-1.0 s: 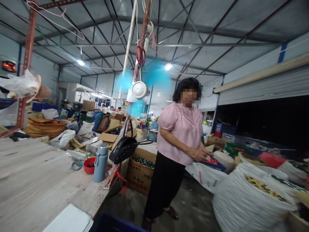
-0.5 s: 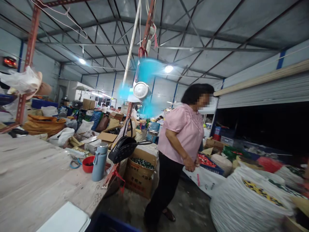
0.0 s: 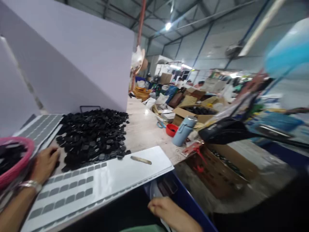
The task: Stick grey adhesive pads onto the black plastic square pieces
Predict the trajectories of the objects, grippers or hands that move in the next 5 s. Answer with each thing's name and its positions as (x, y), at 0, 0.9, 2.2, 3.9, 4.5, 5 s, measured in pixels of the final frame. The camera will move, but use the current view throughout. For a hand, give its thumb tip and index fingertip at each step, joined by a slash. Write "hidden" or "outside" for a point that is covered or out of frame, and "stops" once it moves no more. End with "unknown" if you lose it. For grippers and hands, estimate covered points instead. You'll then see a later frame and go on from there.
thin metal blade tool: (141, 160) (133, 160) (122, 166) (132, 171) hidden hidden
left hand: (58, 150)/(59, 151) (59, 146)/(59, 153) (113, 189)/(111, 175) (57, 154)/(58, 157) (127, 135)/(122, 128) (119, 184)/(117, 175)
right hand: (152, 207)/(148, 209) (136, 160)/(135, 161) (124, 163)/(123, 167) (131, 169)/(131, 175) unknown

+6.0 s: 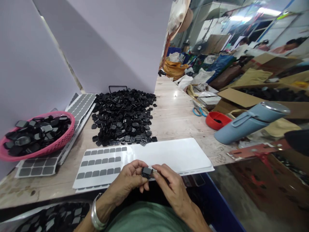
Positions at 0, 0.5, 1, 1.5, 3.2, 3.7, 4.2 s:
thin metal blade tool: (154, 171) (151, 169) (149, 168) (147, 166) hidden hidden hidden
left hand: (150, 178)/(148, 168) (149, 178)/(148, 167) (149, 177)/(147, 166) (134, 162)/(135, 163) unknown
right hand: (156, 173)/(151, 168) (155, 173)/(148, 169) (154, 173)/(148, 170) (152, 168)/(147, 166) (148, 163)/(148, 165) unknown

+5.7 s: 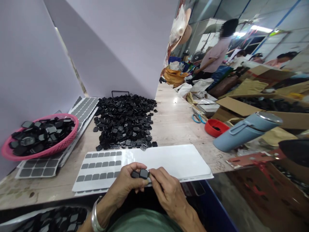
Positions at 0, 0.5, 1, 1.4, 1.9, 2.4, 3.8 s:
black plastic square piece: (143, 175) (143, 175) (142, 174) (142, 175) (141, 176) (141, 177) (116, 162)
left hand: (148, 181)/(145, 167) (144, 181)/(146, 167) (144, 181)/(145, 169) (143, 182)/(144, 169) (142, 184)/(144, 170) (144, 175)/(144, 172) (118, 162)/(119, 161)
right hand: (153, 176)/(147, 172) (153, 176)/(146, 172) (156, 177)/(150, 170) (152, 177)/(145, 172) (151, 178)/(144, 173) (151, 179)/(144, 176) (125, 174)/(123, 176)

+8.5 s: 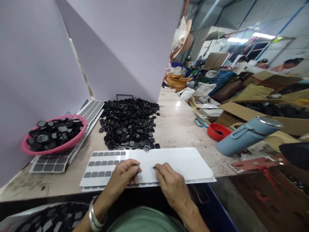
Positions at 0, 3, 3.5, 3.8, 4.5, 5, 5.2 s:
thin metal blade tool: (155, 168) hidden hidden hidden (169, 178) hidden hidden

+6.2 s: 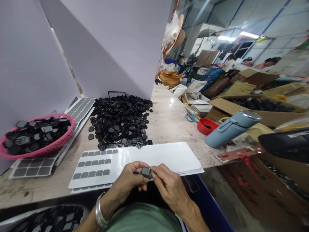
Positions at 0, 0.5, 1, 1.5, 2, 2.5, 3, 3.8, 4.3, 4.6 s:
grey adhesive pad: (146, 171) (145, 170) (144, 170) (139, 171) (133, 171) (144, 172) (138, 171) stops
black plastic square piece: (146, 173) (145, 171) (144, 171) (139, 172) (133, 173) (133, 171) (137, 173) (138, 173) stops
left hand: (150, 179)/(149, 168) (145, 164)/(147, 166) (139, 159)/(147, 165) (145, 169)/(145, 169) (139, 178)/(137, 168) (139, 176)/(138, 168) (142, 180)/(141, 169) (143, 177)/(142, 168) stops
right hand: (155, 173)/(148, 170) (152, 170)/(145, 167) (153, 170)/(145, 167) (149, 172)/(143, 171) (143, 171)/(136, 171) (147, 169)/(149, 176) (147, 171)/(140, 170) (146, 172)/(143, 175) (146, 170)/(141, 170) (147, 171)/(141, 167)

